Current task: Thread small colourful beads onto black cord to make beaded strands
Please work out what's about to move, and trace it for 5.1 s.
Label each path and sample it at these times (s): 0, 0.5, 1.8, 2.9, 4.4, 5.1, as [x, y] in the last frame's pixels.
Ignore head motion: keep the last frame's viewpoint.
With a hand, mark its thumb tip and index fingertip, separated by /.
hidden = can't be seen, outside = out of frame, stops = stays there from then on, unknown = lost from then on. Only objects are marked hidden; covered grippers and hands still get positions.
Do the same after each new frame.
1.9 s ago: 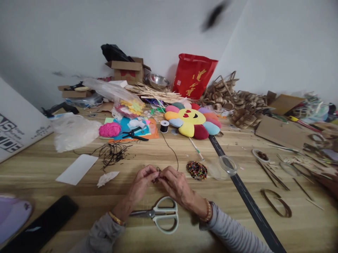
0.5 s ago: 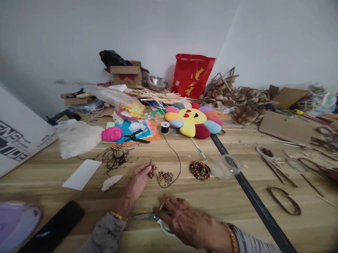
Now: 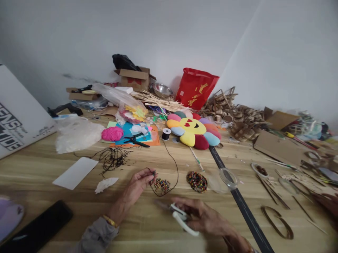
white-handled scissors: [177, 213] [171, 184] [168, 187] [169, 189] [170, 192] [180, 192]
colourful beaded bracelet: [152, 179] [155, 180] [158, 186] [160, 190] hidden [153, 182]
black cord: [177, 173] [177, 166] [177, 167] [177, 167] [178, 168] [179, 169]
left hand: [154, 177]/[154, 171] [158, 176]/[157, 173] [158, 181]/[157, 179] [159, 184]/[159, 183] [159, 183]/[159, 183] [156, 179]/[155, 175]
right hand: [183, 225]/[171, 202] [174, 200]/[173, 176] [170, 198]/[171, 179] [170, 198]/[169, 180] [171, 197]/[167, 182] [175, 199]/[172, 181]

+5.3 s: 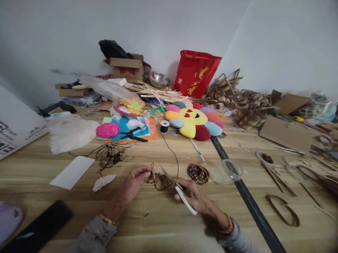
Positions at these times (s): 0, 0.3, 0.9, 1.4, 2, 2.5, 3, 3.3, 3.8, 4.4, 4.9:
white-handled scissors: [178, 190] [177, 193] [173, 194] [171, 194] [170, 194] [164, 211] [154, 218] stops
colourful beaded bracelet: [149, 179] [151, 182] [155, 186] [154, 186] [154, 185] [140, 166] [154, 172] [164, 183] [194, 174] [194, 174] hidden
left hand: [152, 174]/[151, 171] [153, 176]/[151, 173] [158, 181]/[154, 175] [159, 181]/[154, 176] [158, 181]/[153, 176] [140, 164]/[139, 159] [155, 170]/[155, 162] [163, 179]/[163, 171] [166, 191]/[167, 187] [154, 180]/[154, 177] [151, 178]/[156, 178]
right hand: [173, 197]/[169, 183] [173, 203]/[166, 193] [170, 204]/[162, 194] [169, 204]/[160, 192] [165, 203]/[158, 189] [169, 221]/[167, 212] [159, 213]/[162, 209] [170, 184]/[167, 185] [190, 174]/[187, 176] [191, 169]/[190, 170] [165, 187]/[164, 188]

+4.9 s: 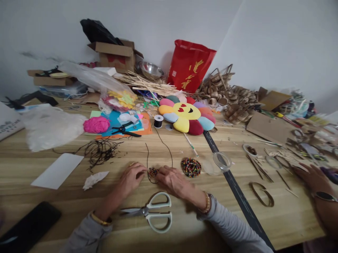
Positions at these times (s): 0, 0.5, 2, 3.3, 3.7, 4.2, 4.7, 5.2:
black cord: [172, 163] [172, 163] [181, 157] [183, 157] [182, 158] [181, 158] [180, 158] [186, 158]
left hand: [145, 174]/[150, 173] [146, 174]/[147, 178] [140, 170]/[137, 177] [153, 172]/[159, 163] [157, 178]/[163, 166] [156, 180]/[158, 168] [152, 179]/[156, 169] [151, 173]/[155, 168]
right hand: [159, 181]/[159, 182] [156, 185]/[151, 182] [168, 173]/[166, 171] [166, 164]/[165, 167] [162, 165]/[161, 167] [160, 166]/[160, 170] [161, 165]/[160, 168] [198, 142]/[195, 145]

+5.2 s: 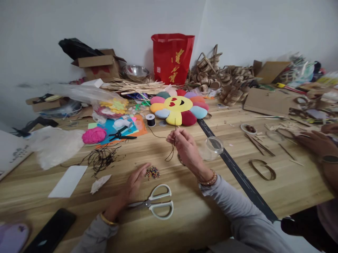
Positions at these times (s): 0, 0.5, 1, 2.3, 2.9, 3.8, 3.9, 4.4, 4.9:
left hand: [146, 169]/[151, 164] [145, 168]/[148, 165] [151, 171]/[153, 174] [148, 164]/[148, 167] [144, 163]/[144, 173] [150, 166]/[153, 166] [151, 166]/[154, 166] [152, 167]/[155, 167] [152, 168]/[154, 168]
right hand: [177, 132]/[177, 135] [161, 165]/[159, 167] [157, 169]/[156, 170] [156, 161]/[157, 165] [157, 161]/[159, 163] [157, 162]/[158, 165] stops

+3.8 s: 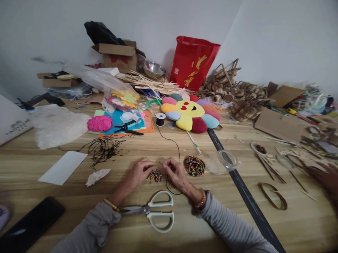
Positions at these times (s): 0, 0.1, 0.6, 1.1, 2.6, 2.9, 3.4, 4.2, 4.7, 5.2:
left hand: [155, 167]/[157, 168] [155, 167]/[158, 168] [156, 169]/[158, 169] [155, 170]/[158, 171] [152, 175]/[152, 173] [152, 175]/[151, 174] [152, 177]/[151, 175] [154, 182]/[152, 179] [155, 180]/[152, 181] [154, 178]/[151, 179]
right hand: [164, 165]/[164, 168] [164, 165]/[164, 168] [163, 166]/[163, 169] [162, 166]/[163, 169] [159, 178]/[159, 182] [159, 178]/[158, 182] [159, 179]/[159, 183] [157, 181]/[158, 184] [158, 184]/[158, 185] [156, 182]/[156, 180]

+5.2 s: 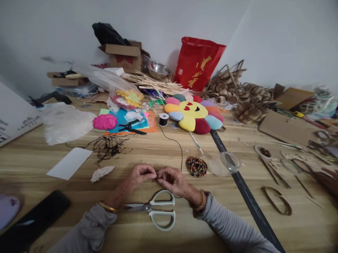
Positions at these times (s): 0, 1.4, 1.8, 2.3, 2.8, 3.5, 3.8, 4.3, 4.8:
right hand: [159, 180]/[158, 178] [160, 173]/[161, 176] [159, 175]/[160, 178] [159, 177]/[160, 180] stops

